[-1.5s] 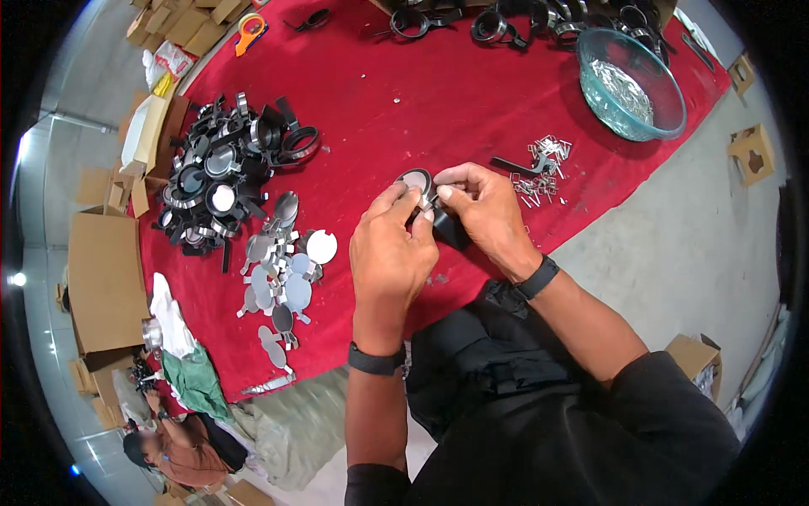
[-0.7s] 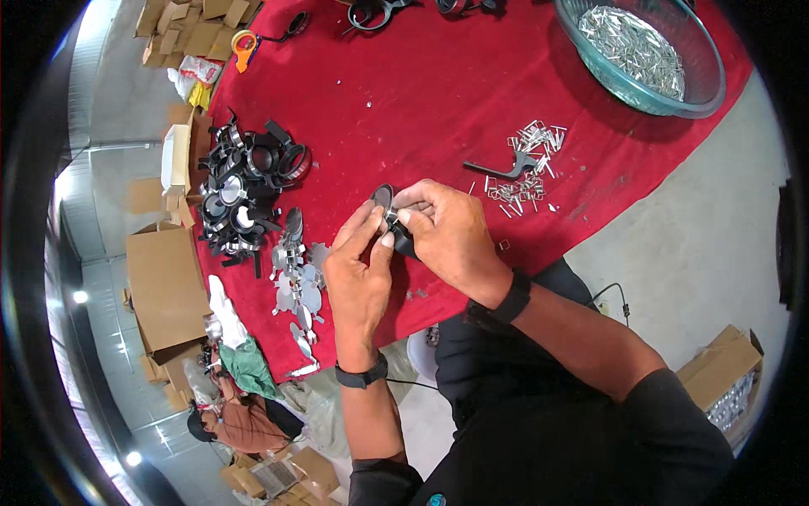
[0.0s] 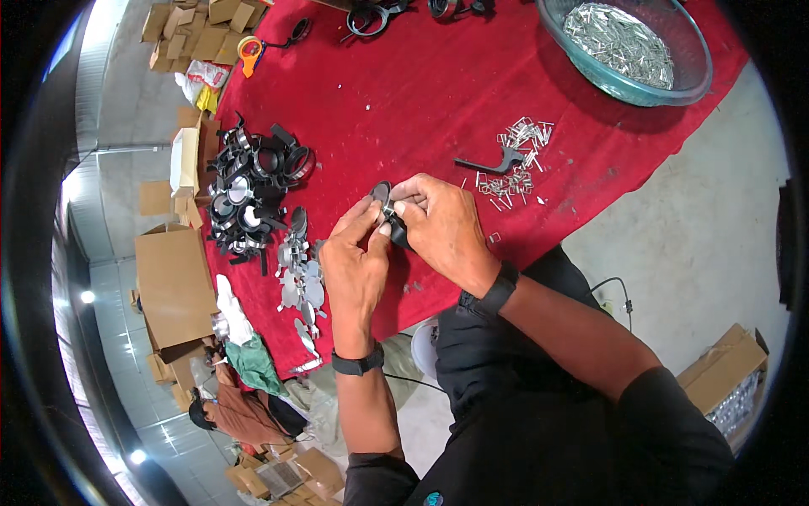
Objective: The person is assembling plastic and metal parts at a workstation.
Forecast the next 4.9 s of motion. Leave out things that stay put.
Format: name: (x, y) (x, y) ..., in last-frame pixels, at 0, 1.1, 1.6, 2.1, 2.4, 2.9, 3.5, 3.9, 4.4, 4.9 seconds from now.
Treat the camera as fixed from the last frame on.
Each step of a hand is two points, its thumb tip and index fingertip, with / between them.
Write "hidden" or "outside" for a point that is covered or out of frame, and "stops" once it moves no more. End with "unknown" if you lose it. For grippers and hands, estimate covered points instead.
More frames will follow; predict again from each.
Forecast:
black ring handle with metal lid: (386, 209) (390, 204) (394, 202) (396, 197) (396, 200) (410, 191) (427, 170) (421, 174) (422, 180) (435, 168)
black plastic handle piece tool: (492, 167) (492, 167) (492, 167) (492, 167) (492, 167) (492, 167) (492, 167) (492, 167) (490, 138) (433, 171)
left hand: (380, 229)/(374, 204) (385, 222)/(380, 199) (387, 223)/(379, 201) (388, 220)/(381, 198) (387, 221)/(381, 196) (388, 216)/(381, 190) (397, 209)/(393, 183) (395, 209)/(391, 184) (429, 215)/(395, 185) (442, 205)/(398, 169)
right hand: (402, 205)/(399, 197) (405, 198)/(399, 189) (406, 200)/(400, 191) (406, 203)/(399, 193) (414, 220)/(396, 204) (419, 191)/(417, 174) (420, 174)/(428, 177) (421, 186)/(421, 182) (504, 138)/(499, 122) (437, 176)/(443, 163)

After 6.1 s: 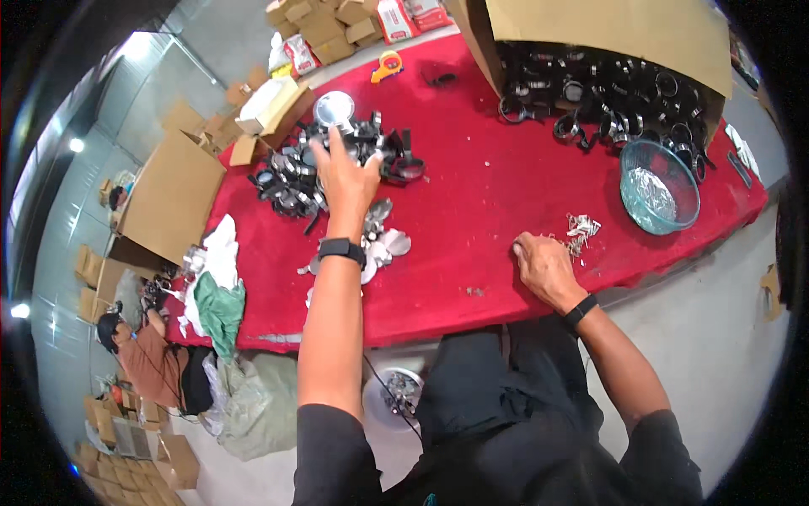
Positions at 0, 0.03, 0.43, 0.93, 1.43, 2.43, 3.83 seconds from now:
black ring handle with metal lid: (334, 110) (323, 106) (394, 120) stops
black plastic handle piece tool: (517, 249) (519, 248) (587, 205) (600, 212) (611, 218) stops
black ring handle with steel band: (568, 129) (568, 129) (568, 129) (568, 129) (580, 128) (478, 229) (466, 229)
left hand: (391, 158)/(351, 123) (374, 155)/(330, 124) (458, 220)/(440, 186) (507, 286)/(496, 246) (511, 293)/(502, 248) (474, 236)/(460, 201) (368, 270)/(356, 258)
right hand: (522, 246)/(527, 247) (520, 247)/(526, 247) (590, 201)/(591, 202) (588, 160)/(588, 154) (591, 145)/(595, 146) (486, 247)/(485, 235) (540, 263)/(540, 261)

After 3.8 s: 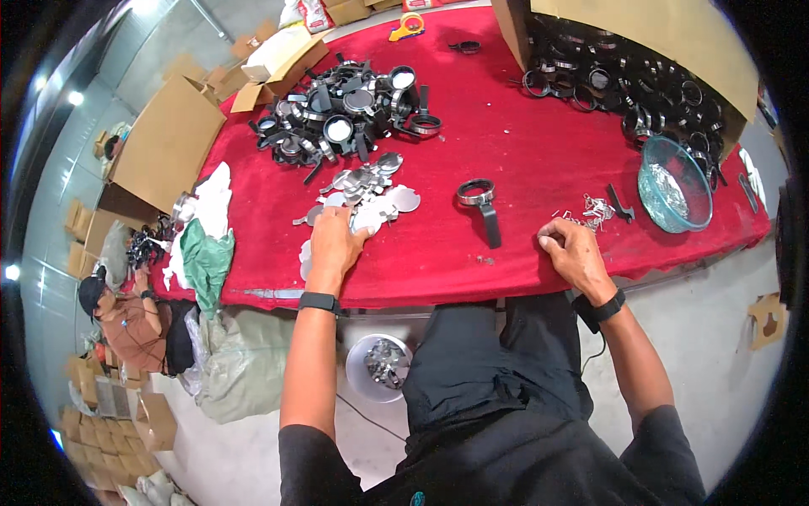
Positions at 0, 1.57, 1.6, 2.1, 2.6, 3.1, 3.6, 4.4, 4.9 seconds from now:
black ring handle with steel band: (477, 196) (477, 196) (477, 196) (476, 194) (480, 197) (485, 198) (493, 200) (484, 196) (483, 198)
round metal lid with tab: (331, 218) (460, 214) (463, 215) (475, 184) (482, 187) (486, 189) (489, 191) (479, 202) (479, 205)
left hand: (361, 231)/(349, 217) (443, 198)/(454, 208) (451, 199)/(462, 209) (477, 203)/(460, 176) (483, 202)/(469, 177) (484, 198)/(481, 179) (482, 207)/(481, 186) (468, 189)/(470, 186) (474, 189)/(473, 183)
right hand: (545, 239)/(544, 237) (489, 230)/(485, 209) (493, 229)/(490, 210) (492, 187)/(493, 177) (500, 198)/(498, 189) (506, 198)/(500, 195) (503, 172)/(513, 179) (490, 203)/(494, 190) (488, 200)/(485, 192)

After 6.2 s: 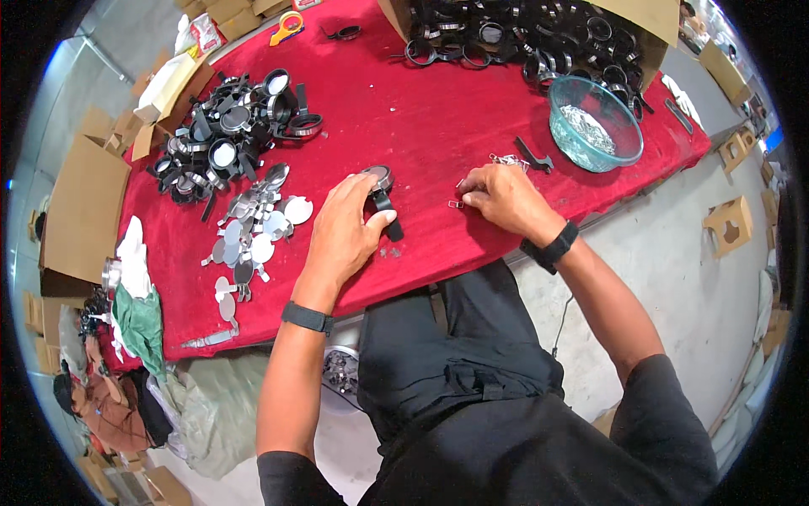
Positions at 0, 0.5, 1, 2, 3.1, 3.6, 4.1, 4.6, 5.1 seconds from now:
small wire spring: (456, 204) (431, 186) (383, 186) (382, 187) hidden hidden hidden hidden hidden
small metal pin: hidden hidden hidden hidden hidden hidden (514, 187) (519, 178) (393, 178)
left hand: (388, 215)/(377, 173) (393, 209)/(380, 172) (383, 192)/(383, 175) (374, 188)/(375, 175) stops
right hand: (469, 199)/(465, 192) (434, 189)/(432, 180) (395, 184)/(391, 178) (403, 198)/(394, 189) (378, 191)/(379, 185) (502, 139)/(496, 131) (521, 184)/(523, 181) (527, 177)/(529, 172) (395, 175)/(393, 181)

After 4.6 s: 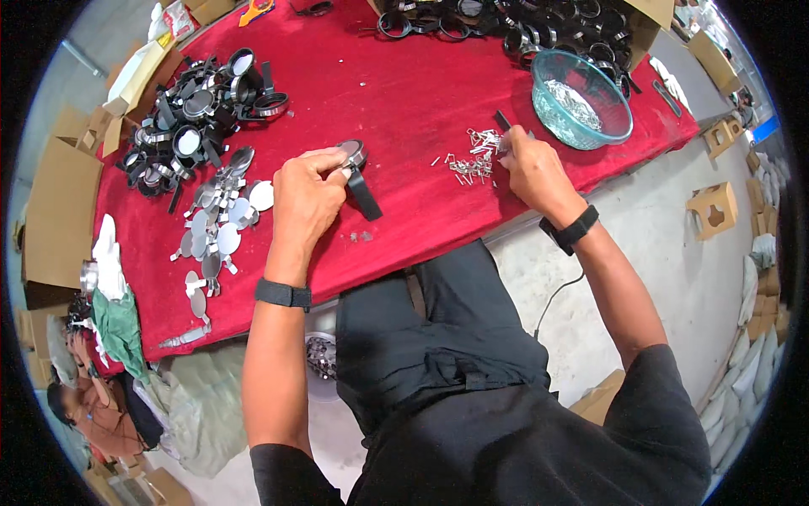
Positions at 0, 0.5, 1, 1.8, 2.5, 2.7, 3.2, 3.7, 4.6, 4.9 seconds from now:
black plastic handle piece tool: (503, 121) (503, 121) (503, 121) (503, 121) (503, 121) (503, 121) (503, 121) (506, 118) (374, 157) (362, 161)
small metal pin: (501, 154) (364, 155) (356, 163) (349, 164) (353, 165) (355, 166) hidden hidden hidden hidden
left hand: (338, 170)/(340, 152) (341, 171)/(343, 154) (339, 172)/(339, 155) (337, 171)/(340, 156) (338, 175)/(338, 157) (339, 175)/(340, 156) (342, 170)/(343, 155) (363, 194)/(350, 156) (365, 178)/(365, 148) (370, 175)/(363, 148)
right hand: (510, 153)/(511, 149) (366, 153)/(364, 158) (359, 163)/(357, 167) (356, 162)/(359, 166) (357, 166)/(354, 171) (358, 162)/(357, 167) (367, 187)/(360, 168) (509, 125)/(514, 118) (371, 167)/(398, 159) (371, 163)/(389, 160)

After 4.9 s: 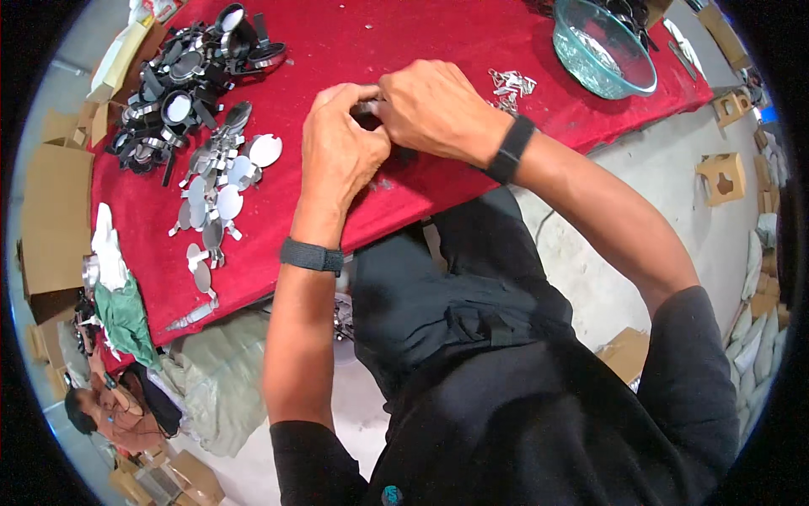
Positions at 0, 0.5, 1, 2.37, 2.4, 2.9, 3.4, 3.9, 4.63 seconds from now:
black plastic handle piece tool: (377, 101) (525, 79) hidden (547, 89) stops
black ring handle with steel band: (367, 115) (323, 96) hidden hidden hidden hidden hidden hidden hidden
bunch of three black ring handles: outside outside outside (439, 7) (440, 8) (437, 14) stops
left hand: (383, 118)/(373, 91) (336, 107)/(317, 80) (292, 158)/(266, 133) (309, 222)/(297, 211) (309, 220)/(297, 210) (310, 236)/(299, 226) (307, 236)/(297, 227) (306, 222)/(294, 212) (313, 239)/(301, 233)
right hand: (383, 105)/(403, 102) (529, 71)/(532, 72) (505, 53)/(504, 45) (428, 9)/outside (427, 13)/outside outside outside outside outside

